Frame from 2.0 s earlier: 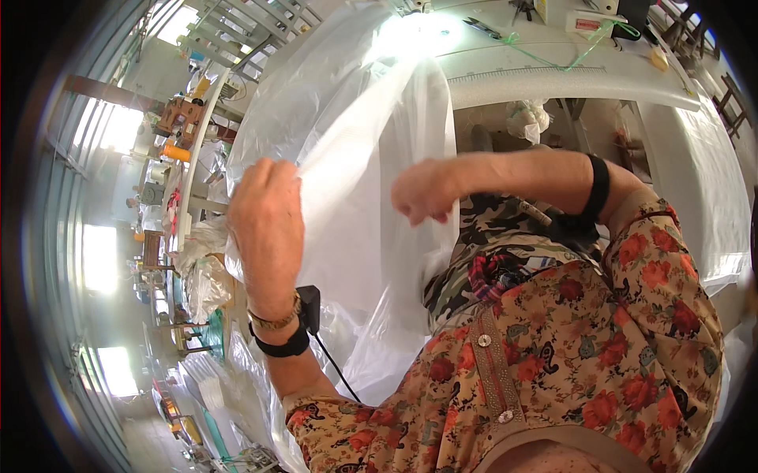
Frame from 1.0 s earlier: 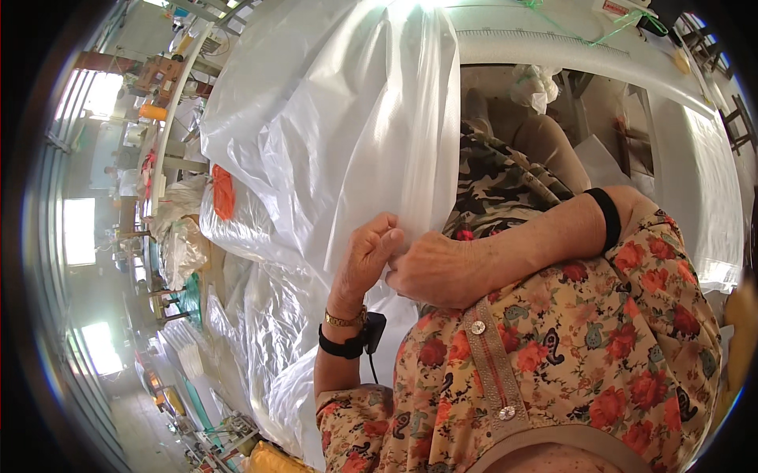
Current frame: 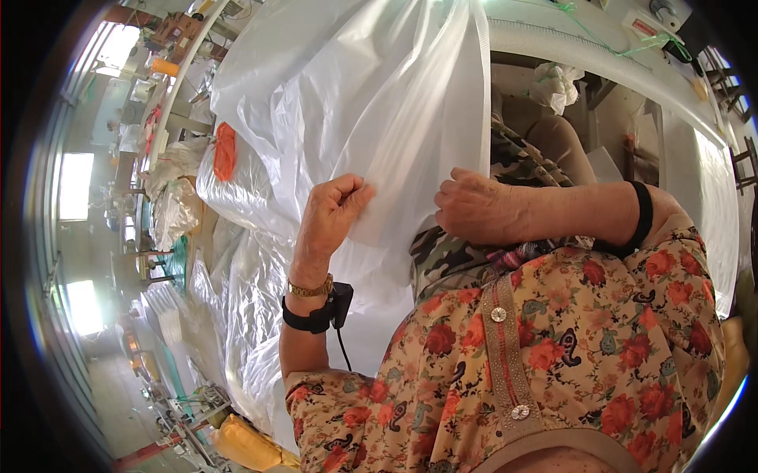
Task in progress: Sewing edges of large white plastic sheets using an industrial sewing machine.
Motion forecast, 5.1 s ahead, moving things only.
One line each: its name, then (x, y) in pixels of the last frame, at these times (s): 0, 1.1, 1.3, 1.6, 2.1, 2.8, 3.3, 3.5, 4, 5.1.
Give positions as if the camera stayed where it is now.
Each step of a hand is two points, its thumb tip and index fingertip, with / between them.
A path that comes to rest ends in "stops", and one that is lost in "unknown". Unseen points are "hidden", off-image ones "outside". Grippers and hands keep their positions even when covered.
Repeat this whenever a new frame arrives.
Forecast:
large white plastic sheet: (367, 124) (368, 136) (368, 140) (369, 140) (370, 140) (363, 139) (360, 109) (364, 104) (371, 96) (371, 74)
left hand: (371, 189)/(361, 203) (371, 183)/(364, 198) (373, 184)/(368, 199) (376, 184)/(367, 200) (378, 185)/(370, 201) (375, 184)/(373, 189) (428, 216)/(427, 213) (432, 223)/(428, 213) (423, 191)/(430, 205) (451, 201)/(445, 202)
right hand: (460, 222)/(465, 219) (460, 189)/(466, 188) (469, 190)/(473, 189) (470, 191)/(471, 187) (465, 176)/(463, 172) (449, 215)/(450, 208) (426, 268)/(435, 245) (419, 269)/(433, 248) (420, 291)/(416, 264) (395, 143)/(383, 128)

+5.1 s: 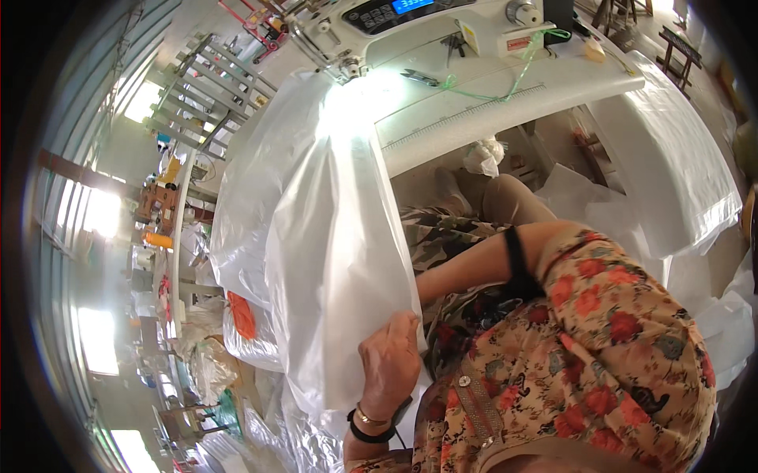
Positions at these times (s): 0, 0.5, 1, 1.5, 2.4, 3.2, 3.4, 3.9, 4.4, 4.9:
large white plastic sheet: (326, 242) (318, 255) (328, 277) (331, 277) (323, 244) (318, 237) (318, 238) (324, 239) (321, 228) (316, 226)
left hand: (416, 320)/(414, 321) (434, 319)/(430, 325) (426, 316)/(425, 323) (429, 304)/(421, 319) (456, 294)/(452, 302) (469, 292)/(463, 297) (457, 281)/(450, 289) (464, 262)/(455, 267) (437, 229)/(431, 235) (423, 224)/(418, 229)
right hand: (370, 281)/(356, 272) (376, 126)/(388, 122) (419, 259)/(431, 276) (406, 277)/(413, 289) (384, 110)/(381, 110) (399, 146)/(393, 139) (391, 142)/(386, 134) (403, 142)/(397, 139) (396, 127)/(394, 121) (392, 130)/(386, 126)

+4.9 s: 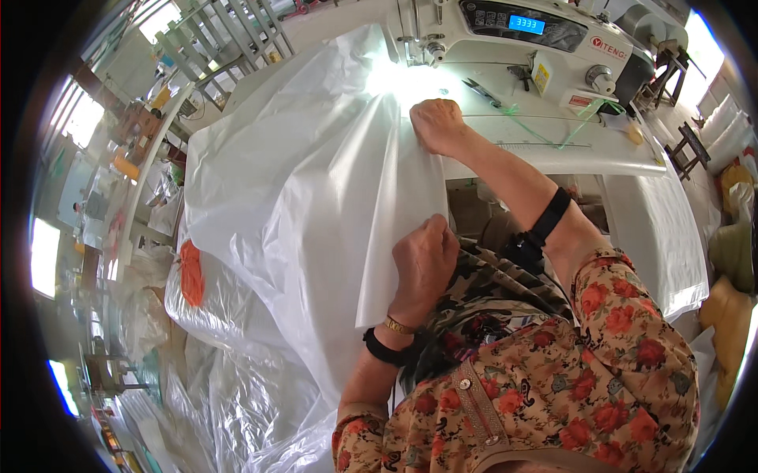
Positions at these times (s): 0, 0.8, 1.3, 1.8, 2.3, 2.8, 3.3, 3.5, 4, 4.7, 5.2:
large white plastic sheet: (326, 201) (319, 212) (315, 215) (322, 215) (322, 215) (325, 214) (317, 221) (318, 212) (321, 205) (331, 187) (320, 194)
left hand: (447, 233)/(441, 236) (422, 231)/(415, 236) (399, 236)/(389, 245) (410, 238)/(402, 248) (414, 246)/(412, 240) (405, 227)/(403, 233) (422, 245)/(420, 246) (441, 244)/(440, 250) (461, 238)/(459, 244) (455, 246)/(454, 254) (450, 206)/(449, 213)
right hand: (430, 133)/(425, 127) (443, 244)/(438, 231) (388, 296)/(387, 288) (408, 314)/(420, 313) (418, 323)/(425, 317) (394, 221)/(397, 217) (433, 154)/(441, 159) (418, 111)/(426, 115) (425, 103)/(423, 102) (430, 147)/(429, 144) (423, 127)/(420, 122)

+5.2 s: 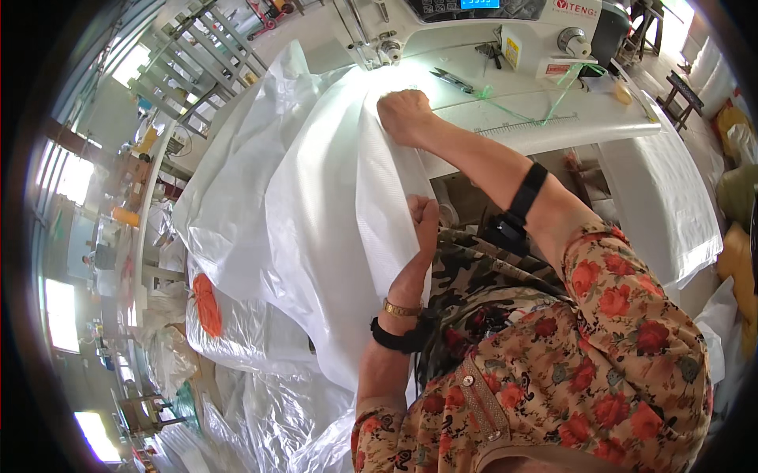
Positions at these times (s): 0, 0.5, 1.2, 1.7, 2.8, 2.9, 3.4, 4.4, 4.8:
left hand: (435, 203)/(435, 210) (421, 186)/(421, 197) (418, 172)/(422, 185) (427, 189)/(425, 209) (380, 151)/(368, 138) (373, 144)/(360, 133) (373, 128)/(357, 125) (364, 120)/(351, 116) (361, 121)/(348, 116)
right hand: (397, 127)/(395, 122) (400, 126)/(398, 123) (403, 120)/(402, 120) (409, 141)/(411, 137) (403, 153)/(403, 151) (400, 149)/(398, 145) (400, 133)/(399, 138) (394, 135)/(394, 125) (393, 146)/(392, 128)

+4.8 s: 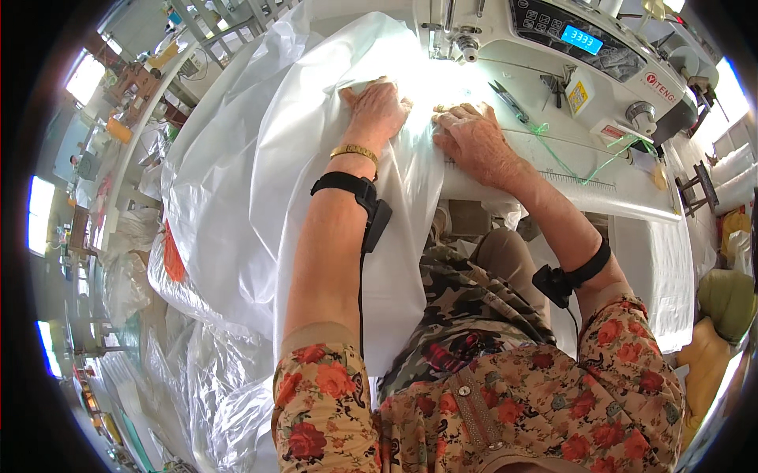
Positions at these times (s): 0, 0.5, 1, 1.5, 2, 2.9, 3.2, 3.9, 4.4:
large white plastic sheet: (302, 177) (300, 174) (313, 167) (339, 182) (329, 189) (294, 208) (341, 219) (319, 216) (307, 227)
left hand: (407, 99)/(392, 89) (396, 88)/(388, 81) (387, 87)/(383, 76) (288, 45)/(293, 38) (261, 111)/(262, 128) (193, 203)/(168, 182) (379, 292)/(370, 249) (408, 352)/(399, 317) (309, 297)/(280, 251)
right hand: (438, 138)/(439, 119) (433, 133)/(433, 115) (430, 131)/(433, 120) (441, 132)/(445, 124) (446, 127)/(436, 111) (574, 437)/outside unknown

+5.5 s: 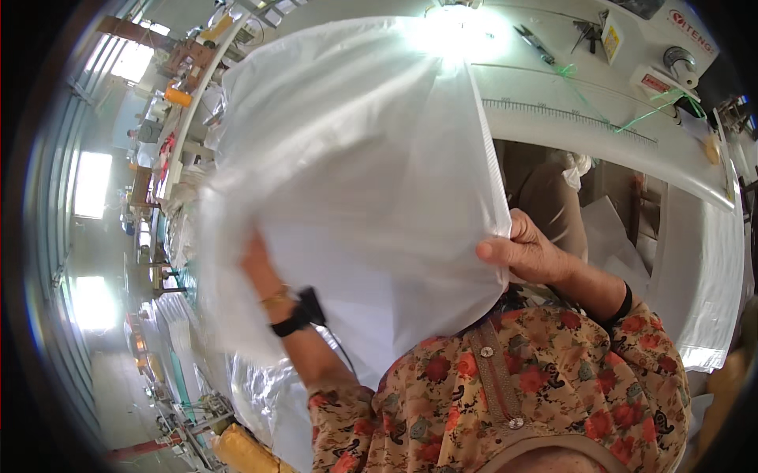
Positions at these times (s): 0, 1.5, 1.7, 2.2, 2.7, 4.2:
large white plastic sheet: (355, 189) (341, 169) (341, 172) (344, 169) (349, 170) (368, 176)
left hand: (395, 241)/(387, 226) (261, 157)/(249, 120) (222, 152)/(214, 127) (413, 149)/(391, 135) (355, 117)/(352, 136) (372, 122)/(367, 80)
right hand: (475, 245)/(472, 265) (462, 232)/(462, 225) (469, 232)/(476, 231) (431, 181)/(425, 174) (417, 177)/(404, 155) (461, 230)/(457, 250)

